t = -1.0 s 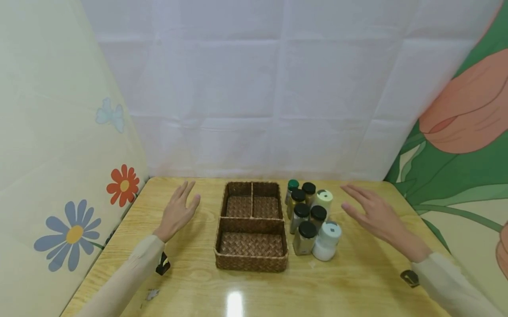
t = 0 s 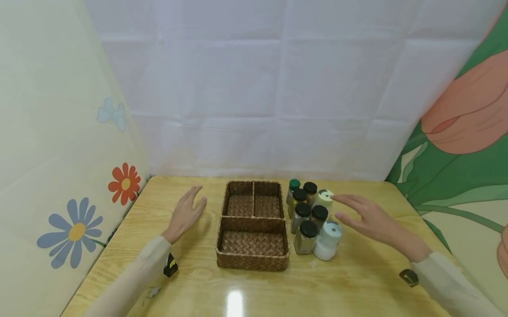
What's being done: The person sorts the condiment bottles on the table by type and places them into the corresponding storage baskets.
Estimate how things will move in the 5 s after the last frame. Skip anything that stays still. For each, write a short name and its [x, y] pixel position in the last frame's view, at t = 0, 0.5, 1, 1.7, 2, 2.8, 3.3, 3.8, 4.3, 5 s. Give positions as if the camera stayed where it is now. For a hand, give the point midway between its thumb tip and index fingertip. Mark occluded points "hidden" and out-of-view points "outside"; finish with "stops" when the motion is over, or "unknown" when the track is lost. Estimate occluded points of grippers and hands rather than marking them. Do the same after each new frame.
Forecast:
left hand: [214, 191] [218, 194] [224, 196] [227, 199] [229, 200] [233, 203] stops
right hand: [345, 206] [343, 209] [341, 216] [338, 224] [337, 227] [336, 230] [336, 233] [338, 235] [337, 234] [339, 230]

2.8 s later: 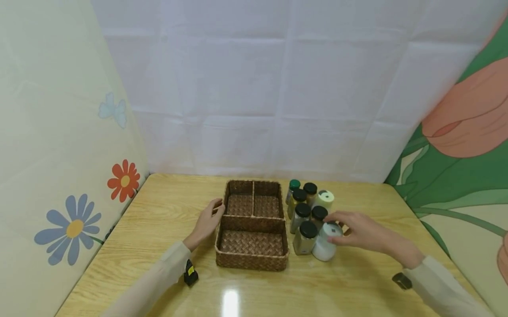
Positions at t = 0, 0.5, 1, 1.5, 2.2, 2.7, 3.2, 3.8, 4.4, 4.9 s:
white shaker with light blue lid: [327, 241] [327, 242] [328, 242] [328, 241] [330, 240] [332, 237] [336, 230] [333, 219] [320, 209] [312, 203]
right hand: [336, 231] [336, 234] [337, 236] [337, 235] [339, 231] [341, 227] [344, 216] [344, 205] [331, 195] [322, 191]

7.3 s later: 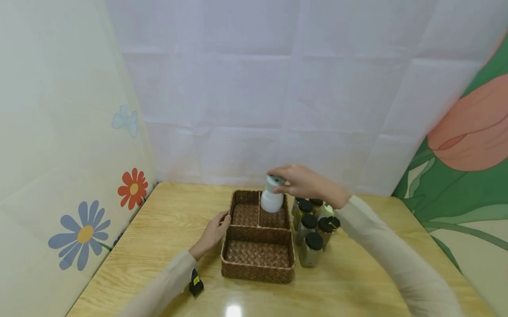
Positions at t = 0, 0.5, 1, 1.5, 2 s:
white shaker with light blue lid: [273, 194] [265, 192] [256, 191] [251, 190] [249, 191]
right hand: [279, 183] [269, 182] [260, 182] [256, 180] [254, 181]

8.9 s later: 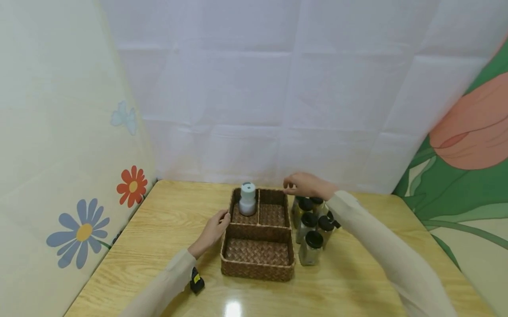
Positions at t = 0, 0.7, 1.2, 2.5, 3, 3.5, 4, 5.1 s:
right hand: [294, 192] [304, 195] [314, 196] [330, 205] [333, 201] [335, 206] [337, 209] [336, 212]

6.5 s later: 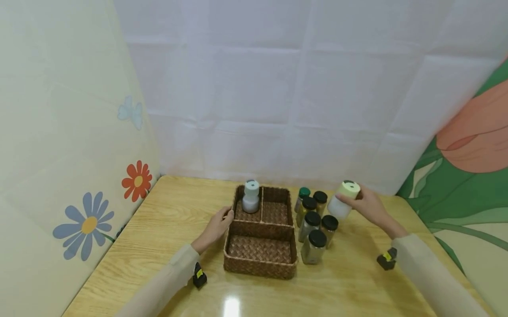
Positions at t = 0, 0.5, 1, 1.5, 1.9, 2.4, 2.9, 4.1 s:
white shaker with pale yellow-green lid: [344, 200] [346, 188] [336, 181] [321, 182] [309, 182] [295, 183] [285, 185] [271, 189]
right hand: [351, 194] [353, 182] [344, 176] [327, 177] [316, 176] [303, 176] [293, 177] [277, 184]

